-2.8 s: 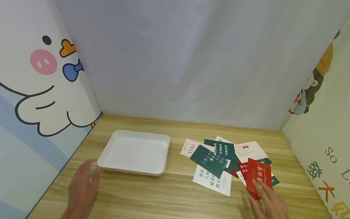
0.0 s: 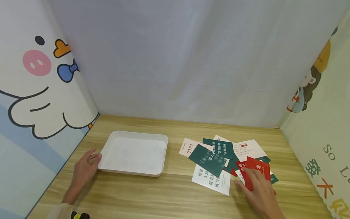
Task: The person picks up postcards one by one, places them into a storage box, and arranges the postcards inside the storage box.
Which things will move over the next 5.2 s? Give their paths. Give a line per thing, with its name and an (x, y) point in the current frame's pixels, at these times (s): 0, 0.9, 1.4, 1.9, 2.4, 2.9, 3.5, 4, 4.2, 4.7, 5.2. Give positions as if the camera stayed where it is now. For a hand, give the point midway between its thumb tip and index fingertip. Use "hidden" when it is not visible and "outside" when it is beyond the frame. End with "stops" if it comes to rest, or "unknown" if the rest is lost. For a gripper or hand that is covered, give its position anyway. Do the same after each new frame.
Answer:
right hand: (233, 173) (226, 167) (223, 165) (220, 162) (216, 161) (213, 160) stops

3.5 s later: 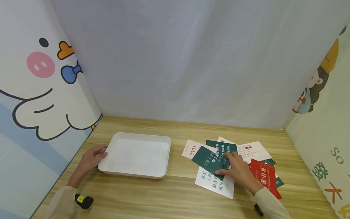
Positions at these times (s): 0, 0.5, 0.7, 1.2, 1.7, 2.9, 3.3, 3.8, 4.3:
right hand: (214, 160) (213, 161) (214, 162) (215, 163) (215, 160) (219, 160) (220, 159) (221, 157) (215, 154)

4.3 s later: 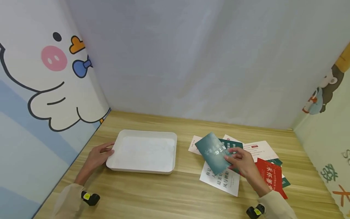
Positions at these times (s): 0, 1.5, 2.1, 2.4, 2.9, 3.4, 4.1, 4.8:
dark green postcard with Chinese text: (214, 153) (190, 150) (179, 148) (175, 148) (171, 149) (169, 149) (165, 153) (164, 153)
right hand: (221, 151) (196, 150) (185, 148) (180, 146) (175, 144) (171, 149) (169, 152) (194, 155)

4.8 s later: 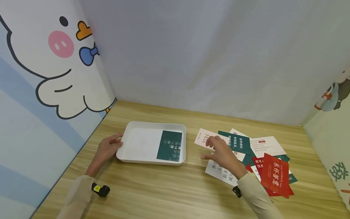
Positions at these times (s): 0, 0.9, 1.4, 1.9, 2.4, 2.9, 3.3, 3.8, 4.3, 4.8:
white postcard with Chinese text: (224, 171) (225, 171) (225, 171) (225, 171) (225, 174) (223, 174) (222, 172) (221, 163) (206, 151) (191, 144)
right hand: (200, 149) (216, 162) (217, 162) (216, 161) (219, 159) (223, 159) (223, 158) (224, 153) (213, 145) (199, 139)

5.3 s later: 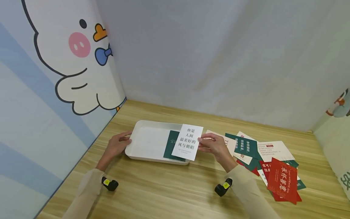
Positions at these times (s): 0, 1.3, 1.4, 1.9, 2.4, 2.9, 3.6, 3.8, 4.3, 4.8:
white postcard with Chinese text: (188, 142) (178, 144) (177, 144) (176, 147) stops
right hand: (195, 137) (184, 137) (184, 137) (191, 137) (204, 138) (212, 141) (219, 140) (219, 141) (221, 143) (222, 145)

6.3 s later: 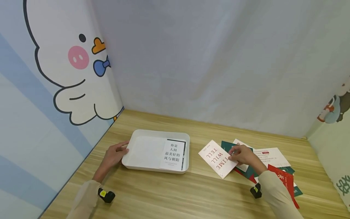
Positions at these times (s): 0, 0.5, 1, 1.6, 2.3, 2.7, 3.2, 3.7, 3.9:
pink TIME WILL TELL postcard: (218, 159) (218, 160) (220, 158) (209, 149) (191, 148) (184, 149) (176, 151) stops
right hand: (224, 154) (224, 156) (225, 156) (214, 152) (196, 150) (190, 150) (182, 151) (179, 153) (180, 153)

